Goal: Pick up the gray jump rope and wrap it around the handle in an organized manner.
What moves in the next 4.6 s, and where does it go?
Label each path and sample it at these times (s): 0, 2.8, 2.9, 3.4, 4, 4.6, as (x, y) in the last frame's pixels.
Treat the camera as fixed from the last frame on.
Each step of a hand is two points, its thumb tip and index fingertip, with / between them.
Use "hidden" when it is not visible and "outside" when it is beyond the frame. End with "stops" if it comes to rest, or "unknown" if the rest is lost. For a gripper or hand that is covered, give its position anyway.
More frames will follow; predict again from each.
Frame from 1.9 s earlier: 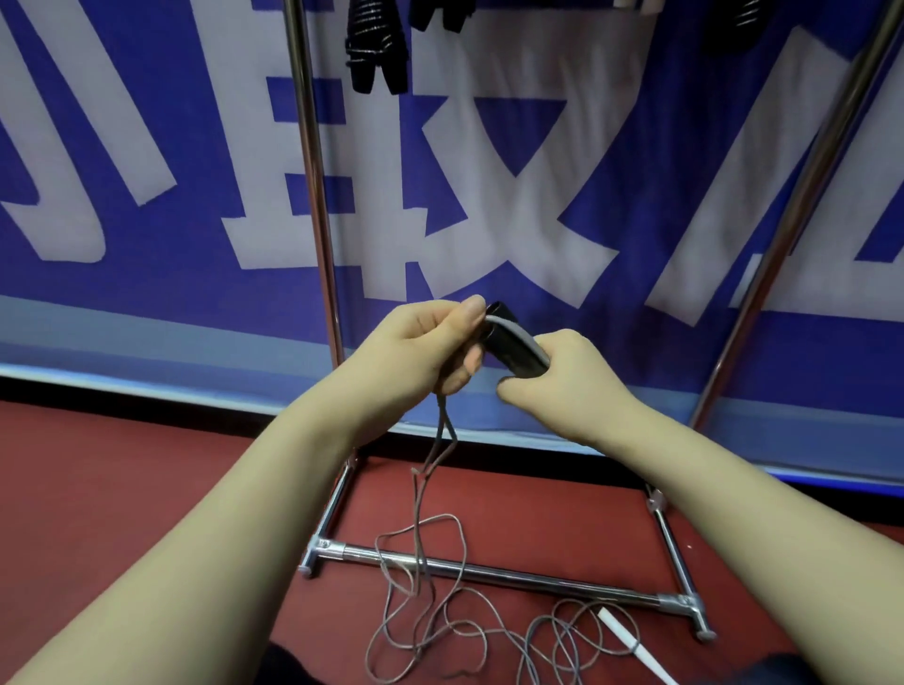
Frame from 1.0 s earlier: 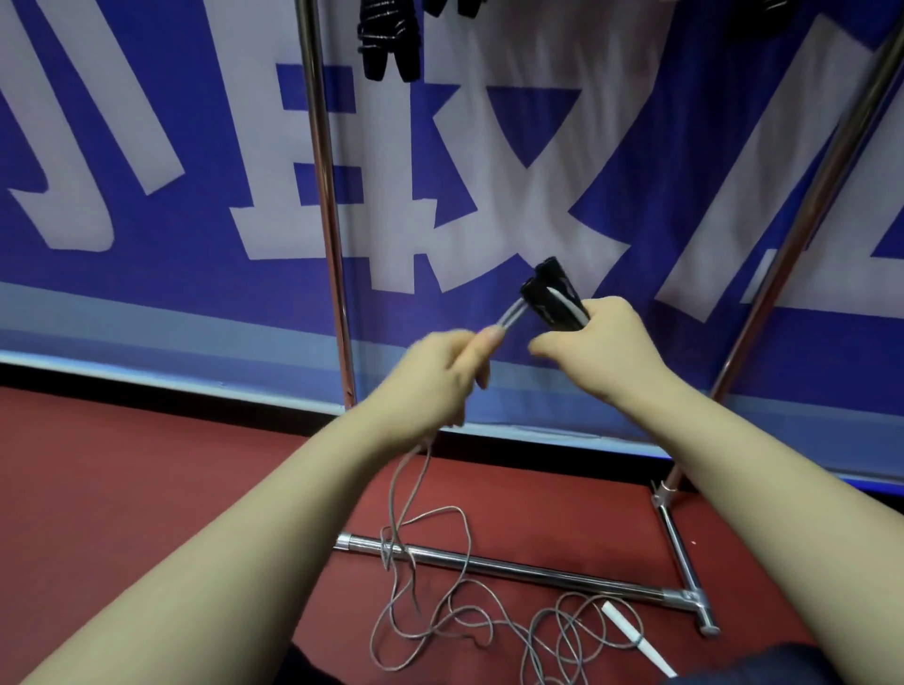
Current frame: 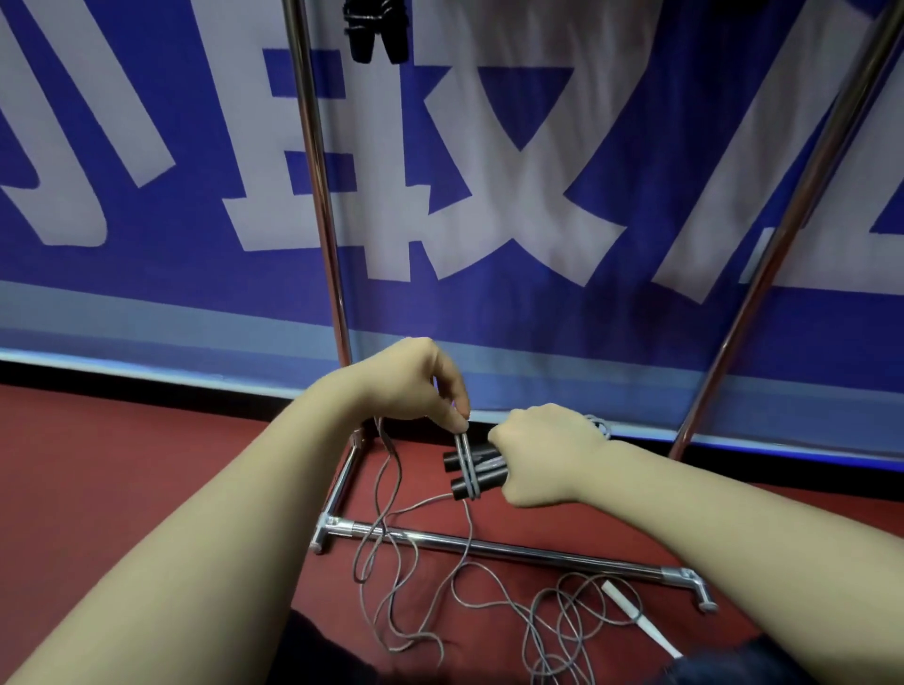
gray jump rope with black handles: (516, 458) (508, 473) (510, 455) (543, 347) (547, 341) (514, 327)
left hand: (467, 427)/(465, 418) (494, 448)/(486, 437) (493, 421)/(478, 413) (520, 367)/(528, 349) (564, 323)/(523, 368) (482, 284)/(483, 328)
right hand: (508, 465)/(510, 457) (490, 472)/(503, 463) (487, 456)/(495, 443) (517, 381)/(542, 373) (530, 356)/(523, 370) (489, 311)/(503, 316)

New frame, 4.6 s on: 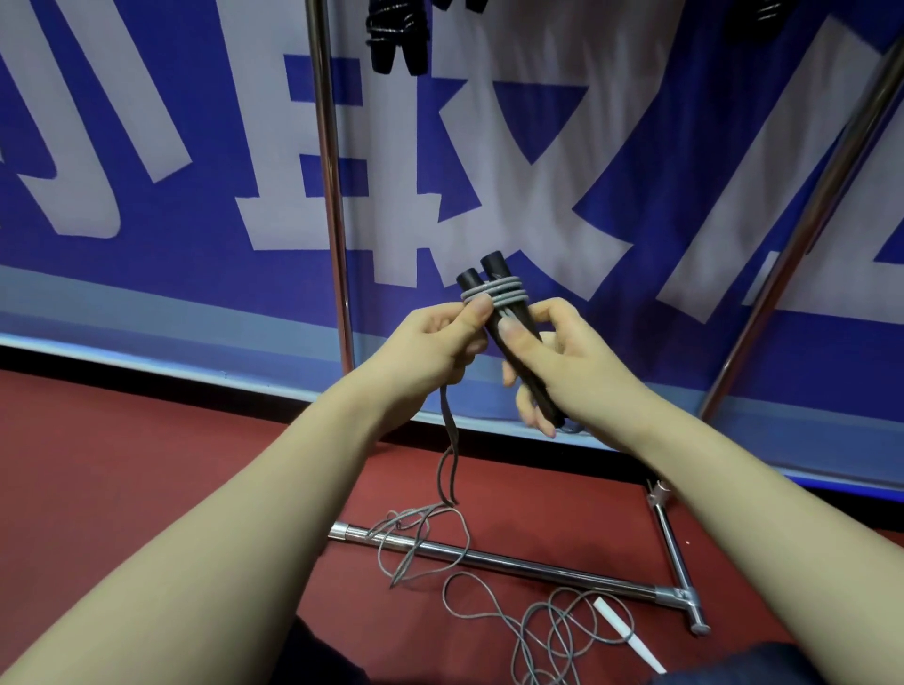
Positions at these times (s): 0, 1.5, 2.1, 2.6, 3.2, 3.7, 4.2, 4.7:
gray jump rope with black handles: (520, 339) (480, 325) (523, 311) (519, 318) (481, 331) (493, 323) (519, 312) (501, 317)
left hand: (490, 295)/(489, 338) (464, 270)/(436, 339) (486, 308)/(488, 335) (473, 319)/(473, 350) (472, 284)/(450, 338) (463, 276)/(447, 328) (481, 295)/(471, 335) (496, 276)/(482, 331)
right hand: (496, 322)/(509, 328) (457, 336)/(481, 325) (496, 313)/(499, 323) (494, 330)/(498, 324) (457, 353)/(483, 345) (478, 304)/(477, 354) (493, 307)/(505, 347) (485, 318)/(518, 328)

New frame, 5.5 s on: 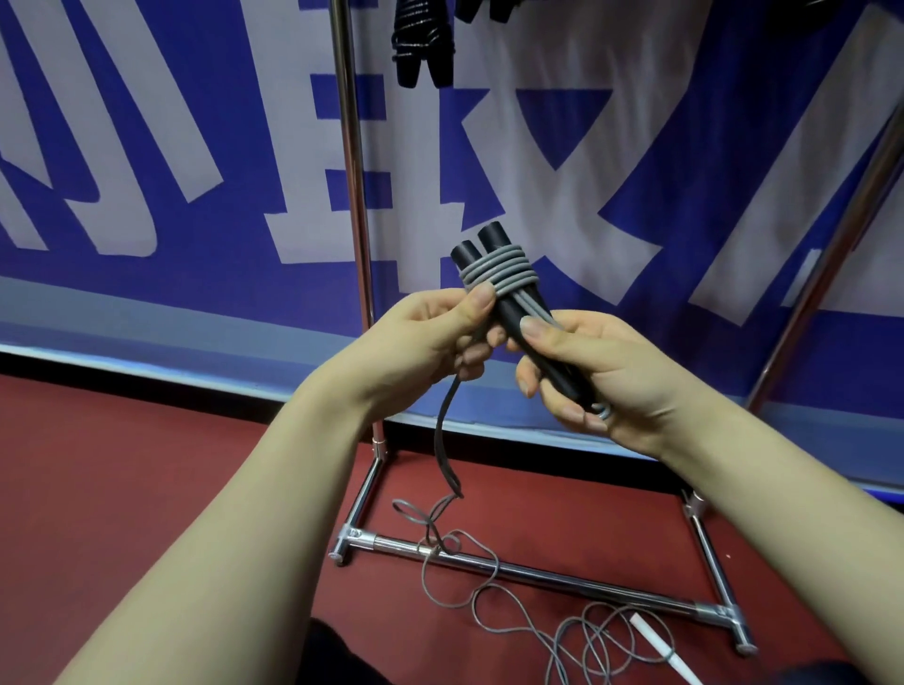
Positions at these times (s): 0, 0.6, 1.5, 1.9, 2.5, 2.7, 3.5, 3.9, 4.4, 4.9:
gray jump rope with black handles: (531, 319) (547, 312) (513, 328) (532, 333) (532, 325) (535, 323) (550, 309) (530, 317) (531, 396) (549, 398)
left hand: (496, 290)/(513, 328) (512, 306)/(490, 344) (505, 293)/(485, 337) (514, 298)/(508, 346) (508, 314)/(507, 358) (515, 318)/(497, 363) (521, 333)/(530, 348) (534, 286)/(525, 338) (501, 381)/(515, 377) (531, 393)/(573, 371)
right hand: (524, 323)/(495, 348) (534, 327)/(538, 339) (497, 360)/(514, 353) (523, 311)/(511, 346) (515, 333)/(527, 339) (523, 333)/(529, 336) (534, 315)/(565, 304) (549, 371)/(567, 337) (544, 375)/(543, 400) (538, 445)/(526, 421)

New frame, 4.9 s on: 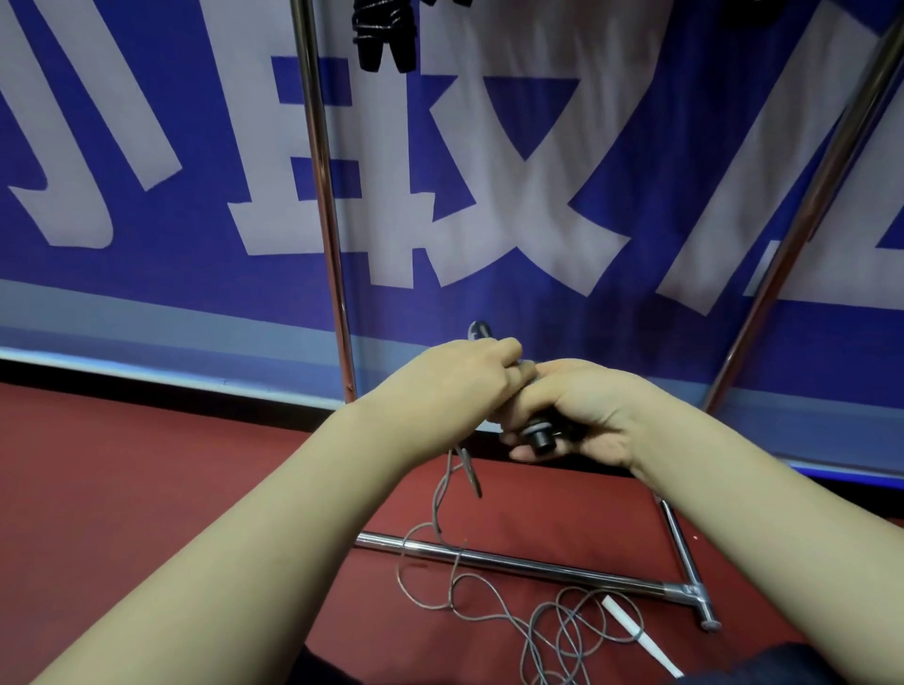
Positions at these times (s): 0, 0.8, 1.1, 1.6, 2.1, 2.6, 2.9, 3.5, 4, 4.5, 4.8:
gray jump rope with black handles: (516, 388) (539, 324) (538, 315) (525, 297) (505, 291) (521, 304) (517, 297) (523, 300) (501, 286) (513, 302) (524, 307)
left hand: (498, 384)/(540, 362) (518, 341)/(526, 342) (534, 318)/(539, 298) (527, 282)/(522, 311) (510, 272)/(508, 296) (494, 312)/(515, 287) (497, 304)/(507, 302) (513, 307)/(549, 307) (504, 285)/(506, 322) (532, 297)/(507, 343) (501, 328)/(517, 338)
right hand: (505, 436)/(492, 412) (535, 392)/(517, 325) (555, 380)/(484, 304) (543, 336)/(496, 329) (500, 356)/(488, 288) (515, 281)/(485, 310) (519, 248)/(491, 300) (538, 245)/(495, 325) (516, 296)/(506, 297) (516, 360)/(502, 328) (533, 378)/(501, 310)

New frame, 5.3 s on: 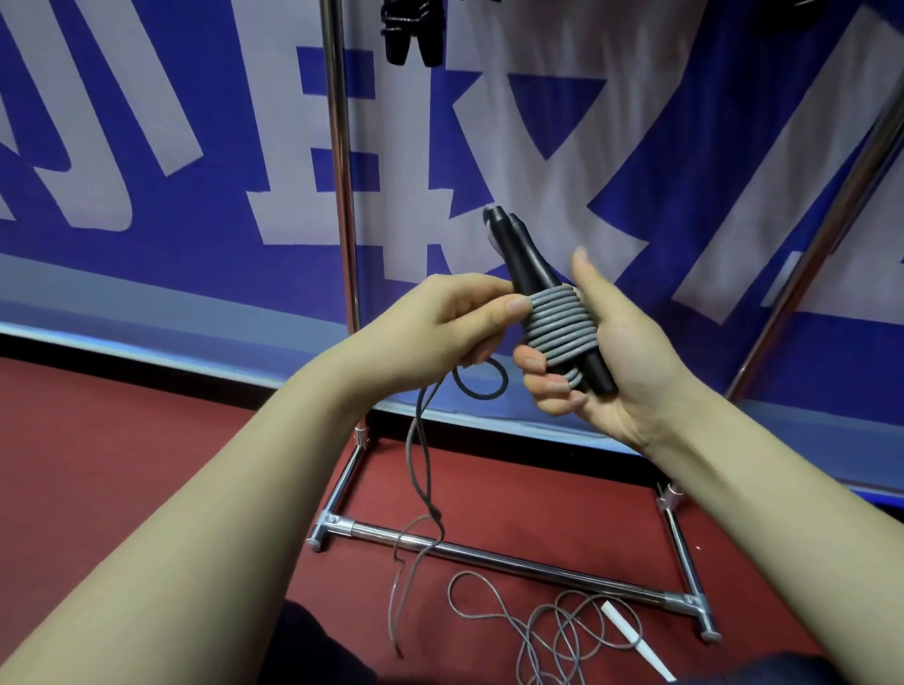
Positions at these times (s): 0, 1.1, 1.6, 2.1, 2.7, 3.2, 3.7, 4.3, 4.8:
gray jump rope with black handles: (554, 305) (554, 298) (524, 300) (540, 303) (564, 282) (565, 295) (517, 298) (551, 297) (576, 297)
left hand: (526, 300)/(521, 335) (532, 287)/(550, 276) (537, 274)/(487, 288) (516, 317)/(540, 302) (525, 305)/(537, 294) (551, 308)/(579, 310) (530, 293)/(523, 303) (520, 285)/(528, 316) (539, 411)/(552, 408)
right hand: (559, 253)/(517, 318) (591, 235)/(481, 309) (550, 251)/(490, 323) (529, 266)/(520, 328) (585, 246)/(538, 323) (559, 263)/(511, 361) (519, 263)/(476, 322) (552, 267)/(512, 318) (581, 260)/(550, 299)

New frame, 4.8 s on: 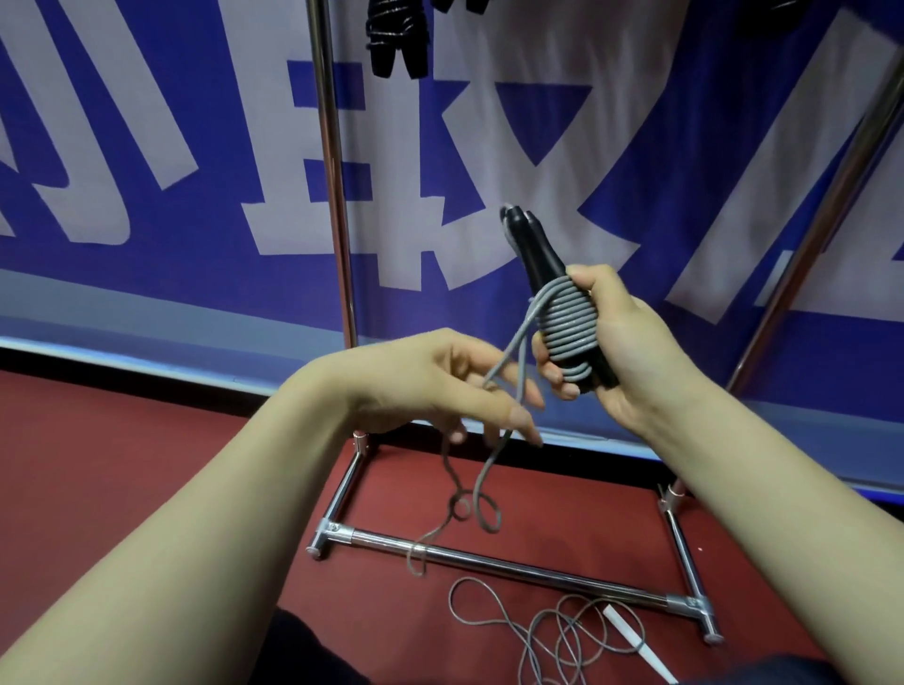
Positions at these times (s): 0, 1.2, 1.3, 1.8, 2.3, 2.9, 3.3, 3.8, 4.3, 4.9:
gray jump rope with black handles: (561, 302) (546, 311) (547, 306) (551, 313) (547, 318) (530, 319) (529, 321) (498, 315) (518, 341) (542, 303)
left hand: (525, 417)/(539, 413) (531, 327)/(580, 372) (545, 337)/(593, 367) (537, 363)/(524, 370) (531, 313)/(538, 340) (516, 314)/(540, 314) (546, 305)/(510, 356) (523, 286)/(461, 327) (495, 346)/(507, 370) (513, 294)/(547, 288)
right hand: (566, 266)/(537, 305) (548, 282)/(548, 326) (547, 274)/(528, 319) (558, 282)/(551, 324) (551, 278)/(540, 324) (530, 289)/(500, 340) (536, 282)/(499, 372) (521, 279)/(467, 337) (513, 302)/(500, 349) (545, 265)/(516, 314)

